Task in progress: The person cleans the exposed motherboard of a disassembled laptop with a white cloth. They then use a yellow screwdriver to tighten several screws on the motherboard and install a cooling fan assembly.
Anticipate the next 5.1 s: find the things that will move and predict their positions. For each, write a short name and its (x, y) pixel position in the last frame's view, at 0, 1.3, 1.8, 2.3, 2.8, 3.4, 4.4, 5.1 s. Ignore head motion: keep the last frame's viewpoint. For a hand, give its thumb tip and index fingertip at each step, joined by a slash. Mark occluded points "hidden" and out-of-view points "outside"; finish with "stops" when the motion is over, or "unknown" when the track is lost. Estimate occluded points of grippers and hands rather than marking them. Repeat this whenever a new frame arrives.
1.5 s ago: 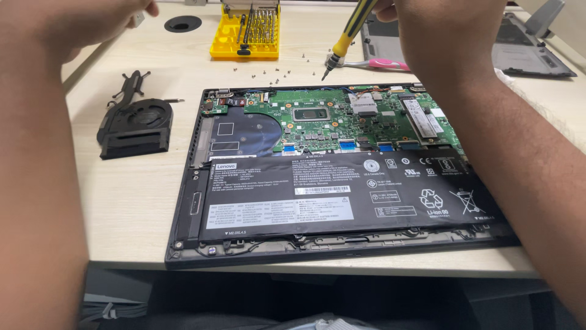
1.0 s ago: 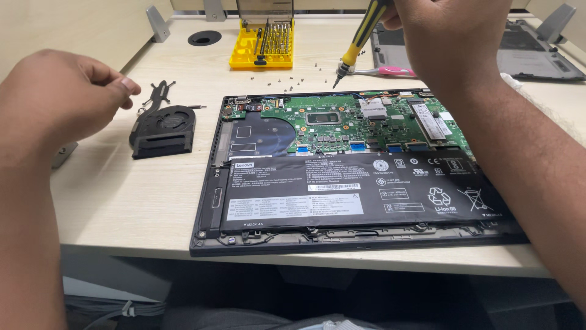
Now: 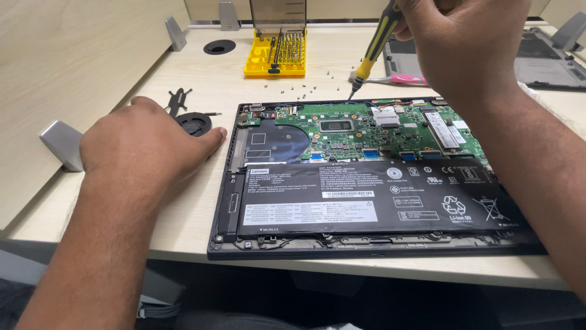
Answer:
yellow and black screwdriver: (372, 56) hidden hidden (385, 45) (363, 70) (357, 72) (364, 54) (364, 55)
black cooling fan with heat pipe: (190, 124) (283, 125) (285, 138) (282, 138) stops
left hand: (216, 137)/(142, 130) (268, 155)/(264, 66) (274, 167)/(269, 81) (273, 165)/(265, 86) (274, 168)/(267, 89) (274, 169)/(266, 96) (265, 155)/(264, 92) (260, 160)/(274, 107)

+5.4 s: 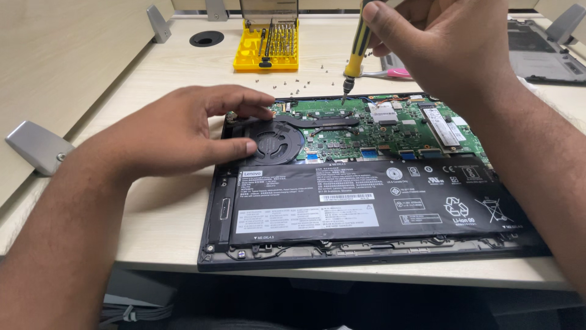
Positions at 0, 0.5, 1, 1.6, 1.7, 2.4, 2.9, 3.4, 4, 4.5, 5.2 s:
yellow and black screwdriver: (357, 55) (331, 42) (271, 58) (262, 73) (262, 73) (270, 70) (270, 74) (267, 79) stops
black cooling fan with heat pipe: (273, 141) (273, 144) (273, 144) (273, 144) (273, 144) (268, 141) stops
left hand: (256, 148)/(270, 102) (315, 55)/(313, 69) (261, 69)/(257, 81) (253, 86)/(249, 101) (250, 86)/(249, 99) (255, 88)/(262, 95) (256, 90)/(263, 97) (254, 88)/(259, 100) (253, 90)/(260, 97) stops
right hand: (376, 13)/(377, 14) (368, 7)/(358, 12) (331, 87)/(338, 83) (302, 119)/(310, 111) (298, 117)/(306, 109) (303, 114)/(311, 110) (301, 115)/(308, 111) (301, 107)/(308, 101) (301, 113)/(314, 106) (298, 115)/(314, 114) (297, 115)/(306, 109)

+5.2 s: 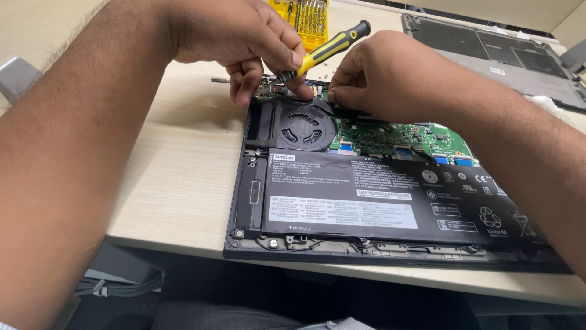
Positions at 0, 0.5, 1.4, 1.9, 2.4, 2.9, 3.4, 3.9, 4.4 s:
left hand: (300, 67)/(299, 75) (300, 70)/(299, 76) (297, 72)/(299, 83) (296, 70)/(301, 87) (300, 65)/(302, 82) (303, 62)/(303, 81) (304, 65)/(304, 88) stops

